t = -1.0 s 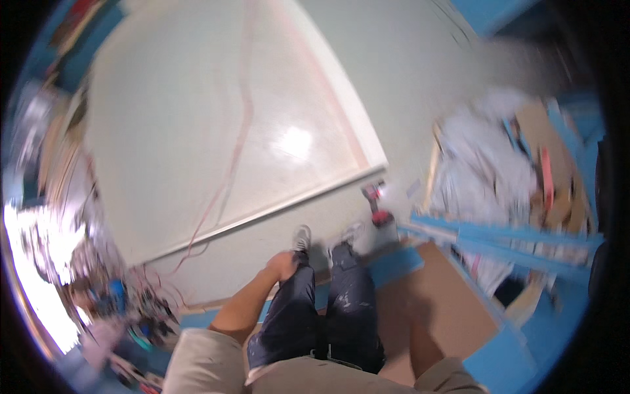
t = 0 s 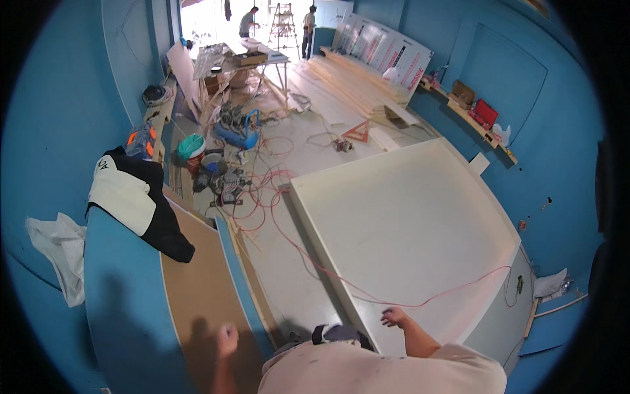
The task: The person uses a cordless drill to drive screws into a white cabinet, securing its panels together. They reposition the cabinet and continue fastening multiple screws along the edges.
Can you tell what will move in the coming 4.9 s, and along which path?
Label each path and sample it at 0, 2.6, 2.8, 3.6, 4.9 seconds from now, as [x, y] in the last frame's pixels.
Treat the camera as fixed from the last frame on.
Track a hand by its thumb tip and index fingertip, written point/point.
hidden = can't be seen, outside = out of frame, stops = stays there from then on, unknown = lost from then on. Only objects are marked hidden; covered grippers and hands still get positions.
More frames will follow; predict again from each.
left hand: [234, 331]/[236, 333] [373, 148]/[369, 150] [395, 146]/[391, 147] [418, 128]/[416, 130] [442, 117]/[440, 119]
right hand: [383, 317]/[381, 314] [427, 168]/[427, 170] [445, 177]/[443, 177] [464, 136]/[464, 139] [460, 110]/[461, 107]

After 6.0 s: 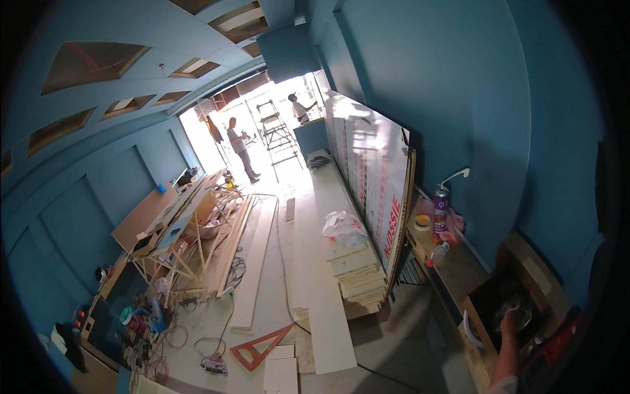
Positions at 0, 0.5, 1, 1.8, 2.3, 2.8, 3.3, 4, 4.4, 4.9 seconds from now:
handful of dark screws: hidden hidden hidden hidden hidden hidden hidden [523, 329] outside outside
right hand: [509, 312]/[521, 300] [511, 313]/[518, 302] [512, 316]/[514, 303] [512, 315]/[515, 310] [502, 333]/[507, 318] [506, 327]/[507, 322] [505, 329]/[507, 323] [525, 323]/[524, 322] outside outside

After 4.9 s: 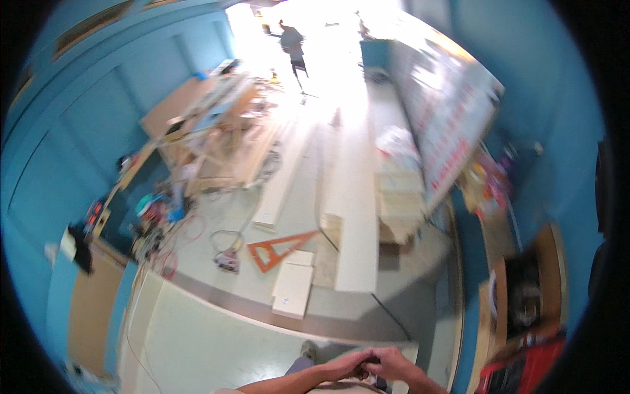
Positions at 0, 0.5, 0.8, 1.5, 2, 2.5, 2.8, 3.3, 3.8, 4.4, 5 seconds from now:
handful of dark screws: [362, 371] [234, 375] [186, 364] hidden hidden hidden hidden hidden [78, 331] [77, 339] [89, 369]
left hand: [368, 351]/[373, 364] [231, 352]/[241, 357] [181, 357]/[186, 358] [117, 337]/[118, 336] [100, 320]/[101, 319] [89, 304]/[90, 303] [85, 310]/[85, 311] [82, 334]/[82, 334] [77, 330]/[78, 330] [76, 339]/[77, 338] [88, 368]/[88, 367]
right hand: [363, 366]/[359, 359] [237, 344]/[237, 337] [212, 324]/[216, 320] [150, 293]/[154, 292] [169, 302]/[172, 302] [126, 284]/[129, 285] [115, 291]/[117, 291] [108, 300]/[110, 300] [98, 276]/[99, 275] [87, 332]/[89, 333] [78, 340]/[80, 339]

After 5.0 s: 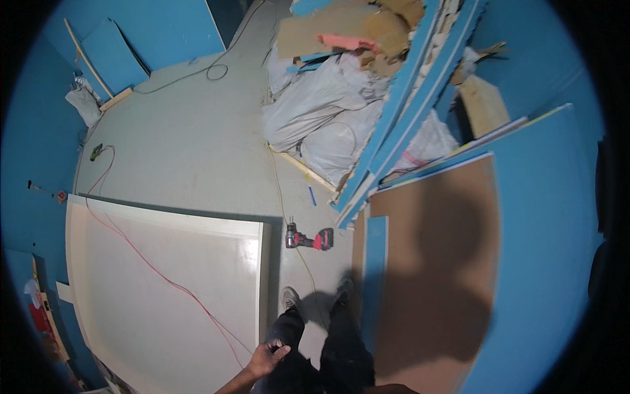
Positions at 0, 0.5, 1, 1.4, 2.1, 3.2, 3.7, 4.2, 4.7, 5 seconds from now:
red and black cordless drill: [307, 239] [304, 236] [311, 242] [311, 251] [308, 251] stops
handful of dark screws: [275, 348] [278, 259] [283, 251] [283, 251] [282, 251] hidden hidden hidden hidden hidden
left hand: [287, 347]/[281, 353] [284, 259]/[284, 261] [283, 246]/[287, 248] [277, 244]/[282, 245] [277, 244]/[281, 244] [287, 238]/[290, 240] [284, 238]/[288, 239] stops
right hand: outside [309, 244]/[308, 235] [316, 251]/[307, 244] [314, 262]/[308, 254] [307, 256]/[303, 251] [307, 247]/[301, 251] stops

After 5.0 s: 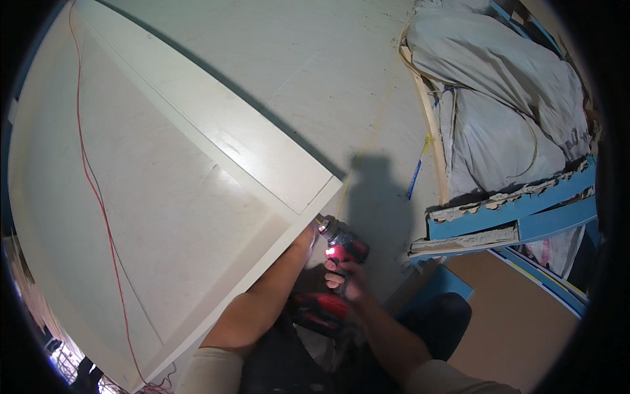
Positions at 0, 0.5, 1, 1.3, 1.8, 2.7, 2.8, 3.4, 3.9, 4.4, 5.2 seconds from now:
left hand: [304, 206]/[301, 209] [301, 209]/[302, 213] [308, 271]/[313, 270] [283, 269]/[264, 248] [278, 271]/[269, 246] [271, 262]/[265, 241] [270, 261]/[266, 241] [269, 258]/[263, 244] [264, 257]/[260, 242] [266, 257]/[261, 243] [270, 265]/[261, 247]
right hand: [346, 265]/[331, 258] [344, 263]/[329, 257] [342, 263]/[328, 257] [345, 263]/[331, 254] [344, 263]/[329, 250] [339, 251]/[328, 246] [338, 251]/[330, 246] [331, 254]/[321, 250] [333, 254]/[322, 251] [331, 257]/[321, 253] [335, 260]/[325, 254]

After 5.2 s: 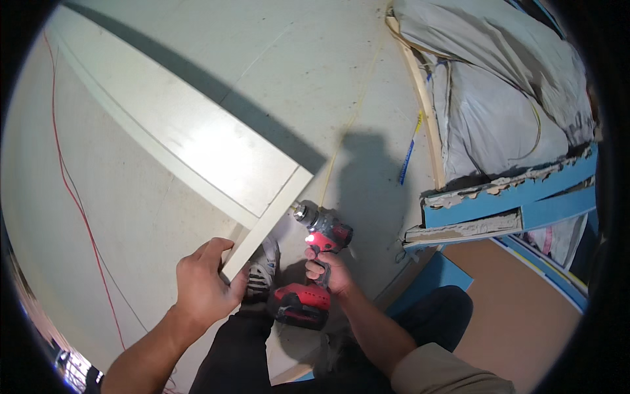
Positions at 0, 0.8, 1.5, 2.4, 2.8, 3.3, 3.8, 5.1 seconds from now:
red and black cordless drill: [317, 258] [316, 270] [308, 265] [303, 264] [370, 269] [398, 307] [391, 295] [348, 307]
handful of dark screws: hidden hidden hidden hidden hidden [300, 269] [295, 267] [287, 271]
left hand: [240, 270]/[228, 250] [245, 278]/[232, 256] [242, 276]/[230, 255] [235, 275]/[223, 269] [233, 258]/[217, 242] [311, 263]/[316, 254] [311, 270]/[319, 262] [285, 246]/[291, 257]
right hand: [320, 255]/[309, 248] [320, 254]/[314, 258] [315, 251]/[306, 249] [307, 254]/[295, 250] [369, 268]/[362, 261] [387, 331]/[391, 306] [382, 315]/[387, 292] [334, 330]/[335, 308]

